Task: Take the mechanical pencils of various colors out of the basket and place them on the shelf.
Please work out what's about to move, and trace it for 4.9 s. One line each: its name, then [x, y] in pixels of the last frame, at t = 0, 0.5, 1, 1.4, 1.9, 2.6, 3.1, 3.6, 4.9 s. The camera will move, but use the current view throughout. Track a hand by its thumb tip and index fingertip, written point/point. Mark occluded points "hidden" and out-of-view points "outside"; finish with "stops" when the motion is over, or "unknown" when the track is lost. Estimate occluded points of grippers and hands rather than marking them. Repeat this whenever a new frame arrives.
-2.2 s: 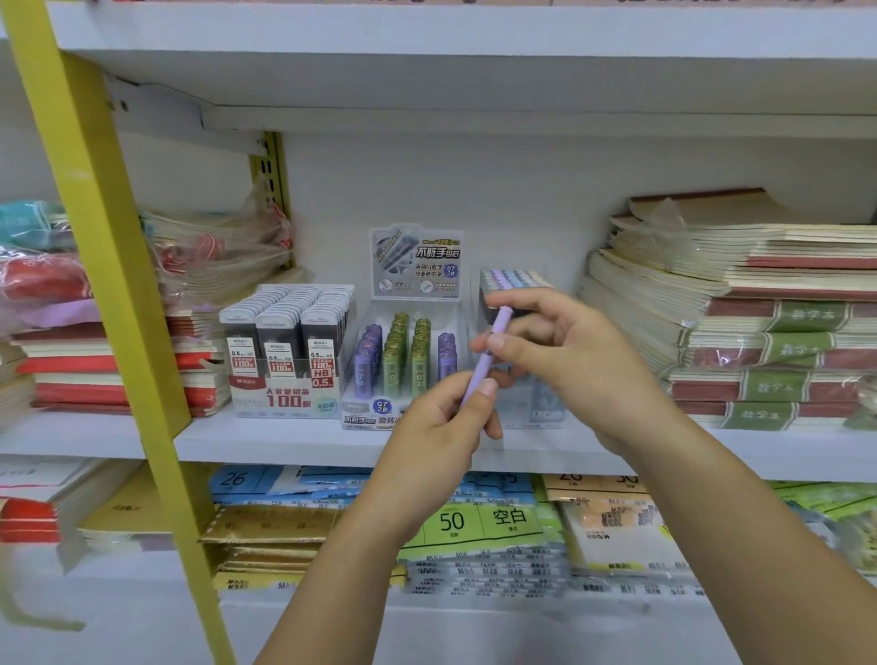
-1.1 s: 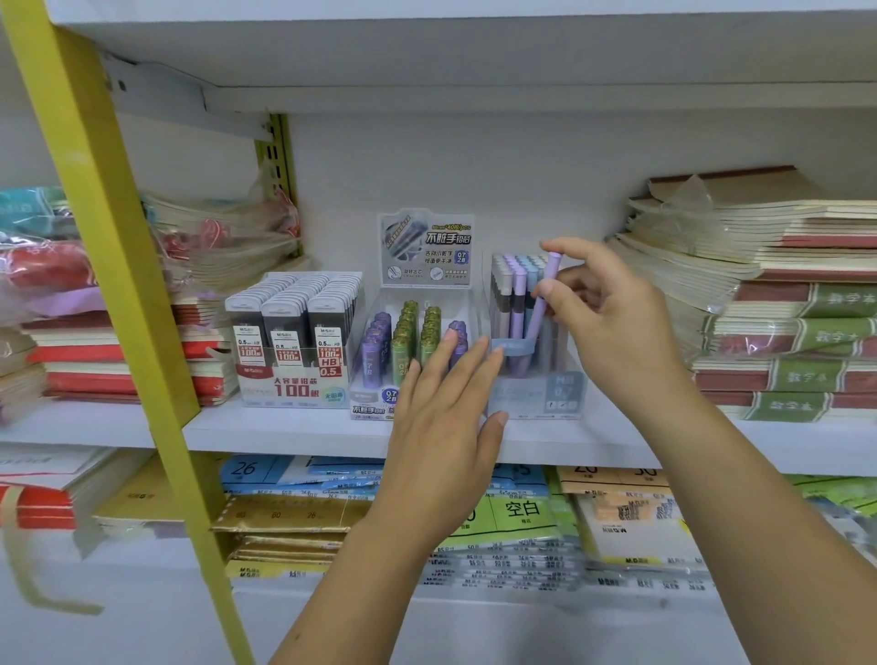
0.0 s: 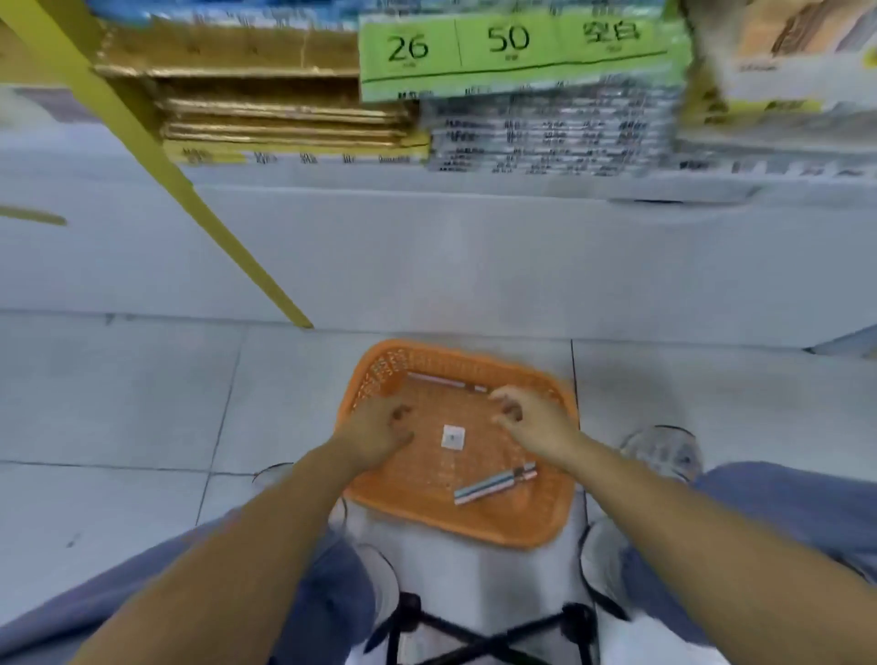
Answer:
blue mechanical pencil: [493, 480] [483, 478] [482, 432] [492, 413] [489, 383] hidden hidden hidden hidden
pale pink mechanical pencil: [496, 488] [485, 487] [480, 438] [492, 426] [479, 377] outside hidden hidden hidden
gray mechanical pencil: [447, 383] [447, 383] [447, 383] [445, 402] [463, 384] outside hidden hidden hidden
left hand: [411, 437]/[408, 409] [424, 472]/[424, 456] [429, 418]/[428, 402] [432, 402]/[430, 392] [475, 395]/[476, 396] outside/[495, 31] outside unknown
right hand: [490, 415]/[485, 396] [496, 491]/[488, 466] [487, 443]/[489, 444] [492, 430]/[495, 437] [477, 384]/[469, 383] outside unknown

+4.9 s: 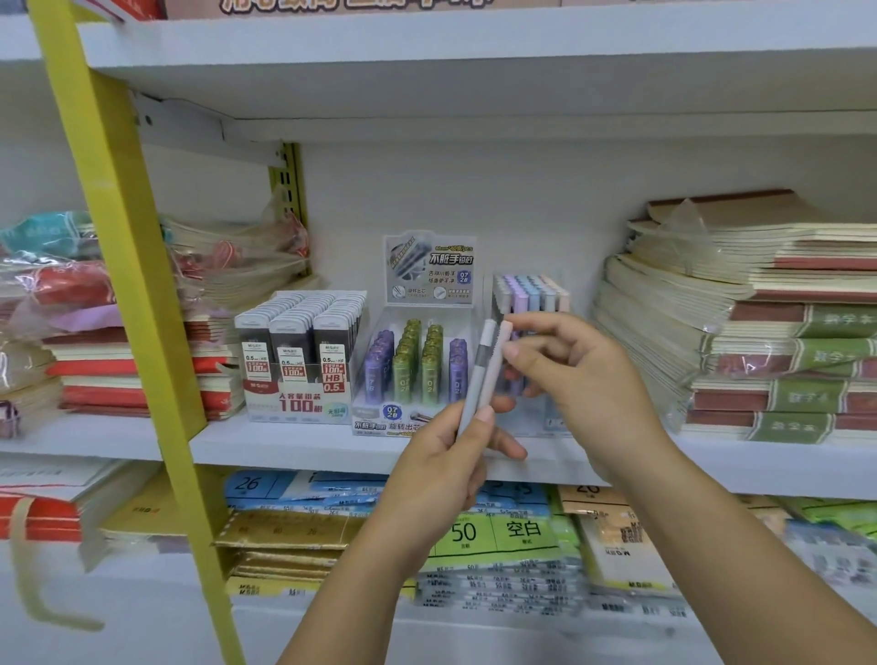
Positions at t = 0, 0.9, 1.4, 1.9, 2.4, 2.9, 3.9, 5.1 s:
pale pink mechanical pencil: [492, 373] [520, 445] [618, 288] [582, 320] [561, 351] hidden hidden hidden
gray mechanical pencil: [477, 376] [439, 359] [454, 379] [465, 380] [480, 380] [554, 352] [566, 335] hidden
left hand: [487, 402]/[516, 397] [456, 392]/[473, 390] [457, 396]/[479, 393] [466, 400]/[489, 395] [477, 399]/[505, 398] [499, 399]/[520, 391] [518, 408]/[503, 335] [466, 409]/[436, 329]
right hand: [505, 343]/[505, 315] [501, 448]/[489, 407] [611, 291]/[658, 213] [576, 325]/[588, 253] [560, 320]/[552, 291] [587, 321]/[604, 297] [561, 308]/[580, 276] [521, 339]/[542, 263]

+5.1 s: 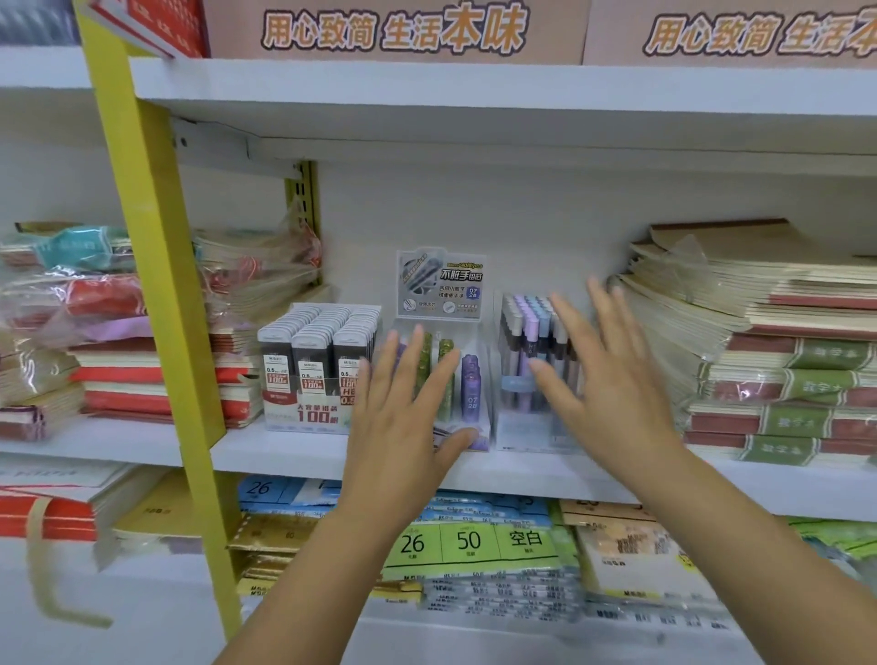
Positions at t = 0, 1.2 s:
left hand: [477, 425]/[451, 348] [329, 357]/[320, 304]
right hand: [533, 362]/[555, 290] [360, 362]/[365, 304]

